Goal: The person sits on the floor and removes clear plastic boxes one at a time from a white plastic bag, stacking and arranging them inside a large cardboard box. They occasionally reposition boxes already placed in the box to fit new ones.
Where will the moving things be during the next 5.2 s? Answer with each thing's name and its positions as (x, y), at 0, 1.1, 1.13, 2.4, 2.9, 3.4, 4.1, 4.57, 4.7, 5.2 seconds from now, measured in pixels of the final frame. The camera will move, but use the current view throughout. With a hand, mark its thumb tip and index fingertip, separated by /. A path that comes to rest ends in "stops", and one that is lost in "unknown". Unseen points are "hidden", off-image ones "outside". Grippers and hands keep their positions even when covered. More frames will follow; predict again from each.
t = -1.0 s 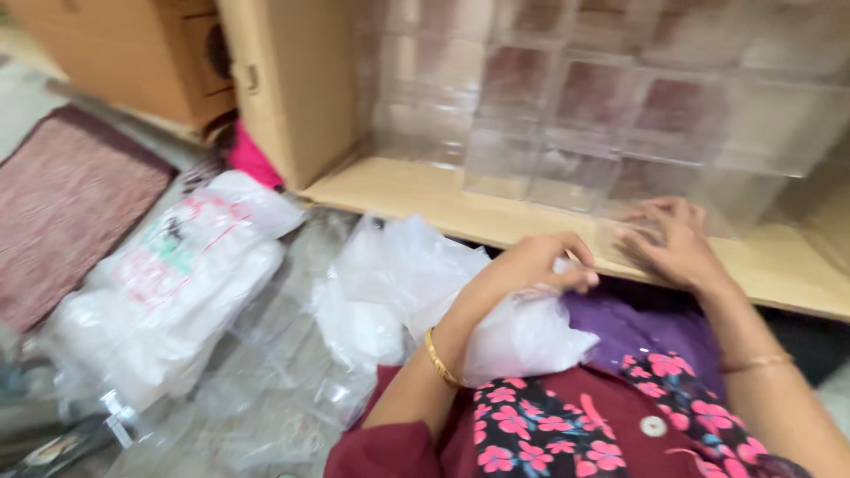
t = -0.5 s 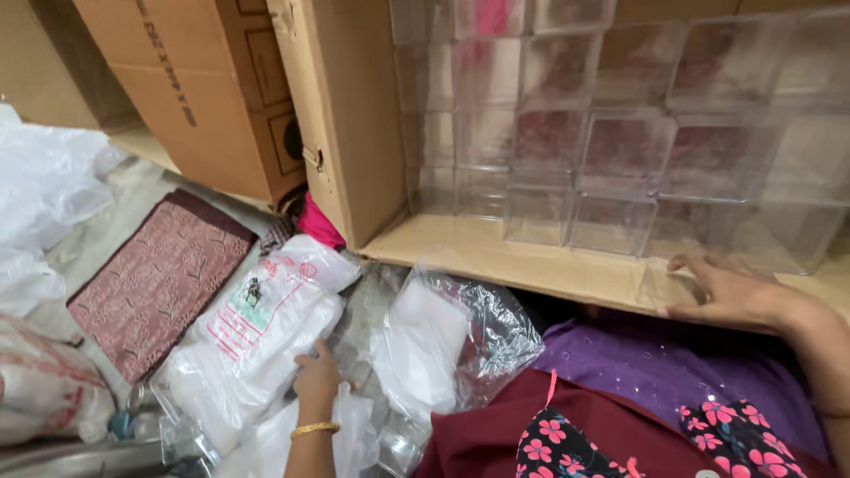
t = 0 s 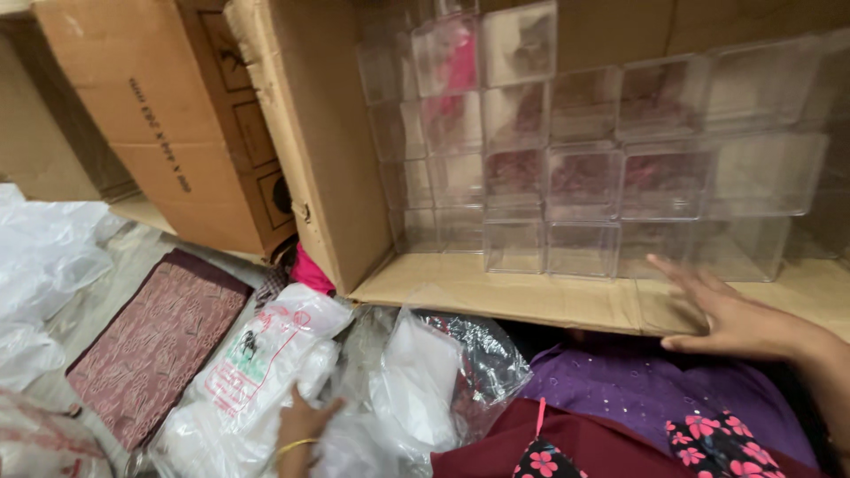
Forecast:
clear plastic box: (672, 305) (605, 300) (605, 300) (596, 292) (615, 287) (613, 287) (632, 320) (608, 314) (607, 310) (614, 304)
thin white plastic bag: (343, 446) (521, 384) (521, 384) (533, 382) (535, 386) (549, 392) (562, 394) (547, 406) (551, 420) (553, 426)
left hand: (344, 404)/(299, 380) (551, 285)/(591, 291) (551, 286)/(591, 292) (588, 302)/(564, 265) (592, 310)/(581, 262) (600, 309)/(580, 257) (598, 316)/(595, 287) (570, 329)/(567, 296) (569, 335)/(558, 300) (593, 343)/(577, 318)
right hand: (661, 347)/(647, 255) (610, 360)/(634, 249) (609, 361)/(635, 250) (595, 318)/(627, 248) (639, 294)/(640, 254) (623, 330)/(650, 247) (630, 371)/(701, 291) (608, 351)/(653, 285) (608, 341)/(649, 280) (633, 328)/(665, 269)

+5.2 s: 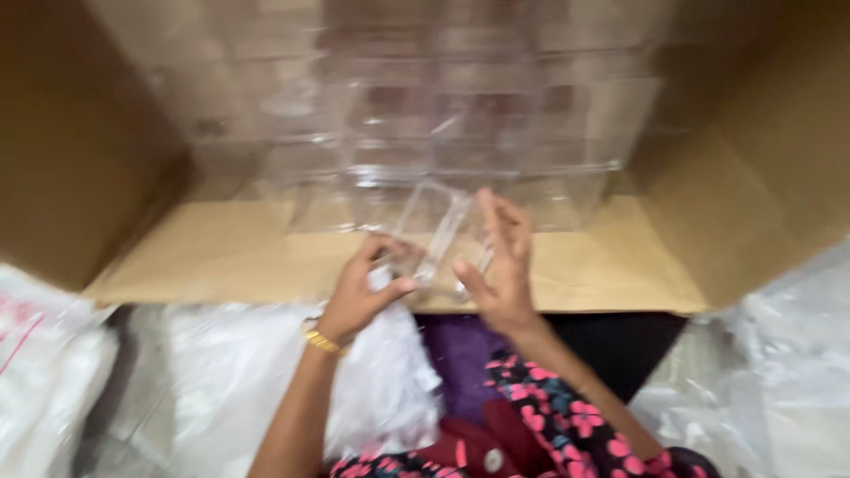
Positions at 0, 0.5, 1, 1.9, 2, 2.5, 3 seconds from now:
clear plastic box: (438, 239) (512, 227) (579, 139) (569, 152) (566, 155) (564, 164) (565, 163)
thin white plastic bag: (372, 378) (354, 382) outside (171, 471) (173, 467) outside (217, 459)
left hand: (415, 285)/(404, 251) (391, 282)/(380, 214) outside (89, 402)/(64, 413) (87, 386)/(68, 398) (98, 447)/(58, 464) (180, 410)/(186, 400)
right hand: (453, 269)/(490, 198) (520, 279)/(532, 162) (598, 158)/(599, 115) (578, 170)/(592, 112) (575, 172)/(589, 113) (570, 178)/(584, 118) (569, 179)/(582, 118)

